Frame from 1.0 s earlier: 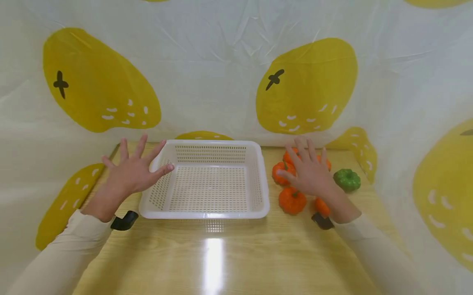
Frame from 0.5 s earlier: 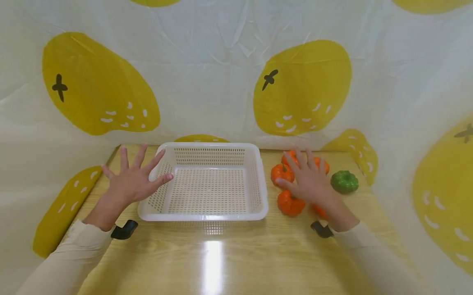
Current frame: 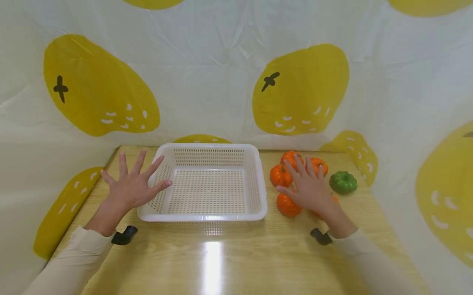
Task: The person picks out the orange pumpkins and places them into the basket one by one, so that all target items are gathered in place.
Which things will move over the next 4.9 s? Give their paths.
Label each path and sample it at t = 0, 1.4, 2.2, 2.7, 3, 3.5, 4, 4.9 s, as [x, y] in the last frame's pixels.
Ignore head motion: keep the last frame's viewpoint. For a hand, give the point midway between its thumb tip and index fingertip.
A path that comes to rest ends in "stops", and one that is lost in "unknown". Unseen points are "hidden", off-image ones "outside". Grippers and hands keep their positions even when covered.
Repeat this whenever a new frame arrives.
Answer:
small orange pumpkin: [332, 204] [332, 204] [332, 204] [332, 204] [315, 200] [315, 200] [312, 197] [302, 188]
left hand: [170, 169] [162, 178] [159, 175] [154, 174] [155, 172] stops
right hand: [286, 174] [296, 189] [315, 188] [321, 192] [326, 194] [327, 199] [325, 197] [316, 188]

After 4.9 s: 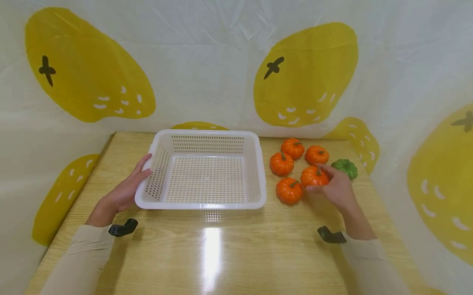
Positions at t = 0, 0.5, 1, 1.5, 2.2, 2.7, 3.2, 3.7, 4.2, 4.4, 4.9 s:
small orange pumpkin: [315, 179] [309, 174] [302, 171] [295, 167] [283, 163] [273, 158] [263, 155] [255, 153] [247, 152] [244, 151] [235, 150]
right hand: [318, 177] [311, 173] [304, 169] [297, 166] [285, 161] [274, 158] [264, 157] [255, 153] [247, 152] [243, 152] [235, 152]

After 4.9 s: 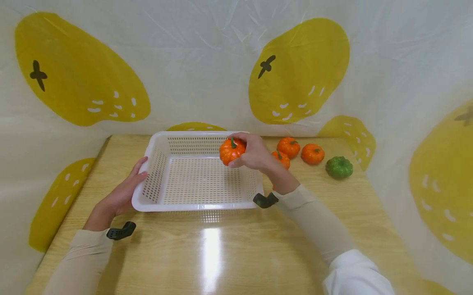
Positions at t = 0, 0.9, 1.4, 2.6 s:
small orange pumpkin: [233, 152] [215, 154] [208, 154] [196, 155]
right hand: [232, 153] [215, 156] [208, 157] [196, 157]

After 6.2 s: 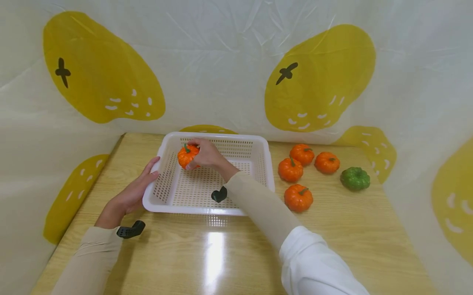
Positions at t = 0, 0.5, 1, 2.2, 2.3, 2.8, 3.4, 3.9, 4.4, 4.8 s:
small orange pumpkin: [188, 157] [189, 157] [188, 158] [187, 160] [187, 160] [187, 162] [187, 162] [187, 166] stops

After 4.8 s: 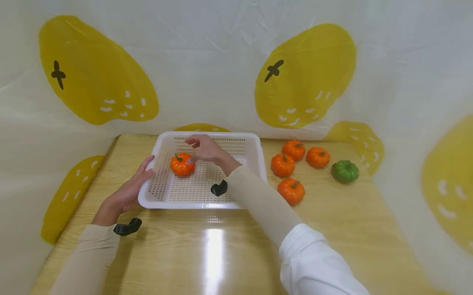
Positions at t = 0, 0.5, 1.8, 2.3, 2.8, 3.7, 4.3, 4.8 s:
right hand: [191, 152] [198, 147] [229, 146] [240, 148] [257, 153] [290, 172] [300, 182] [298, 190]

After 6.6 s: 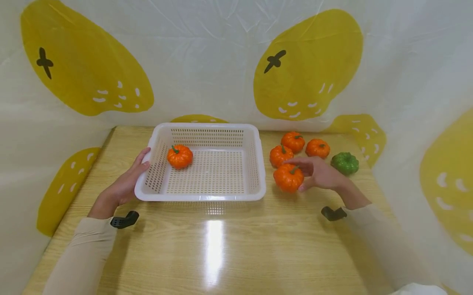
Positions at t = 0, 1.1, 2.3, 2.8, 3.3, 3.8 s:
small orange pumpkin: [288, 178] [281, 166] [264, 158] [257, 155] [251, 154] [244, 152]
right hand: [296, 177] [288, 166] [272, 158] [265, 154] [259, 152] [252, 150]

